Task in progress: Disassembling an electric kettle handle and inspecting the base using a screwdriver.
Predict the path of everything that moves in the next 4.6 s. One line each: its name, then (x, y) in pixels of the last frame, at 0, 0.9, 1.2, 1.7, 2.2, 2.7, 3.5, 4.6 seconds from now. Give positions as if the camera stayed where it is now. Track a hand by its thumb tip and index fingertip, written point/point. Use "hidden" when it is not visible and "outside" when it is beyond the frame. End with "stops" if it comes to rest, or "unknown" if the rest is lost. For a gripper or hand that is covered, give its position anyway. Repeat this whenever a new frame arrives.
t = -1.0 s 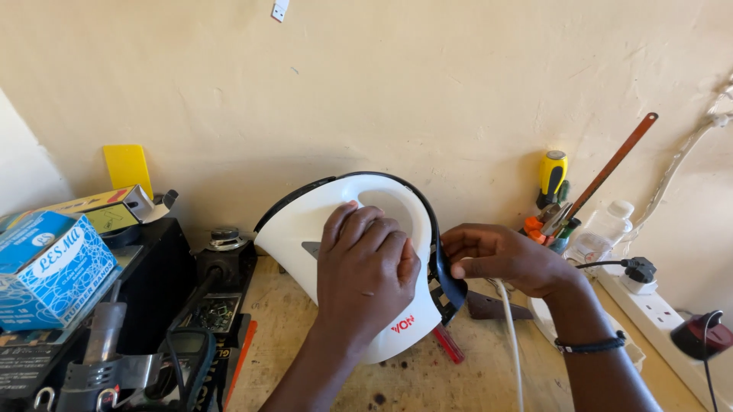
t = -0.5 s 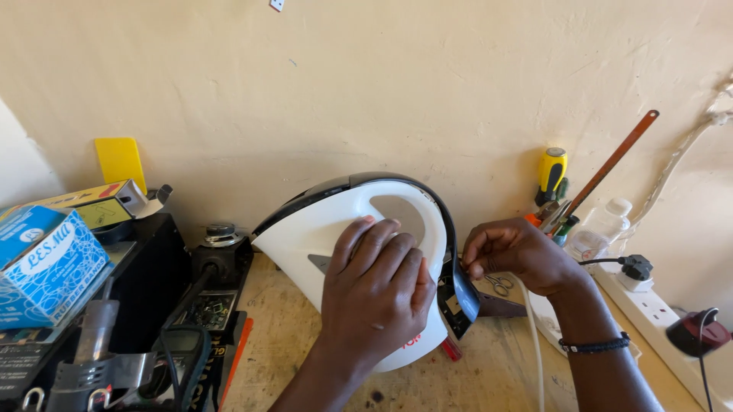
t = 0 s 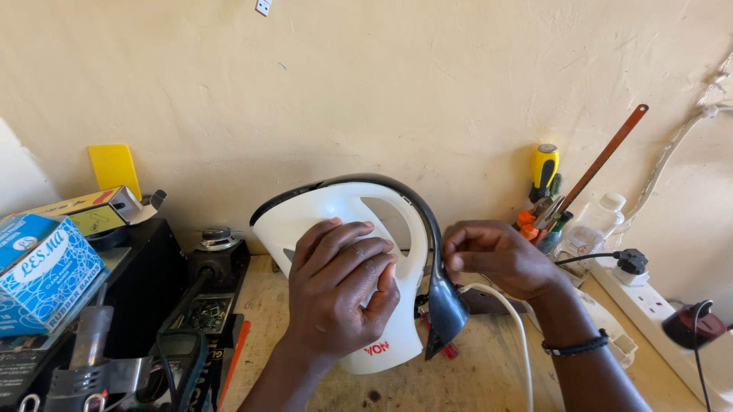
white and black electric kettle with cord: (357, 272) (386, 268) (388, 265) (385, 267) (376, 263) (376, 253) (393, 251) (373, 235)
left hand: (388, 260)/(394, 259) (386, 262)/(392, 256) (374, 222)/(367, 193) (372, 189)/(406, 175) (370, 226)/(376, 205) (427, 261)/(406, 248) (354, 153)/(362, 177) (355, 211)/(354, 152)
right hand: (449, 263)/(447, 264) (419, 191)/(398, 223) (424, 197)/(409, 221) (408, 195)/(397, 220) (400, 194)/(393, 222) (402, 191)/(394, 219) (404, 291)/(411, 204) (385, 228)/(386, 158)

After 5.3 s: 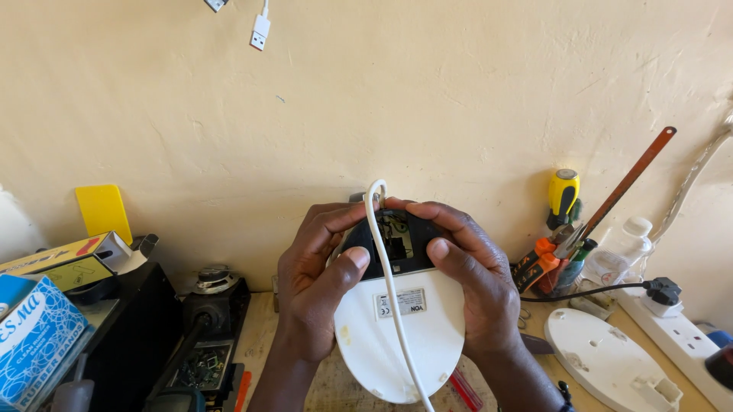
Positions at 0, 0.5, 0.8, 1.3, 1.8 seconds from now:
white and black electric kettle with cord: (397, 303) (409, 306) (409, 305) (405, 313) (408, 314)
left hand: (357, 254)/(371, 207) (378, 269)/(389, 223) (374, 278)/(384, 227) (364, 268)/(375, 227) (370, 268)/(380, 226)
right hand: (433, 250)/(409, 212) (454, 270)/(430, 226) (461, 264)/(424, 227) (454, 263)/(418, 226) (457, 267)/(436, 239)

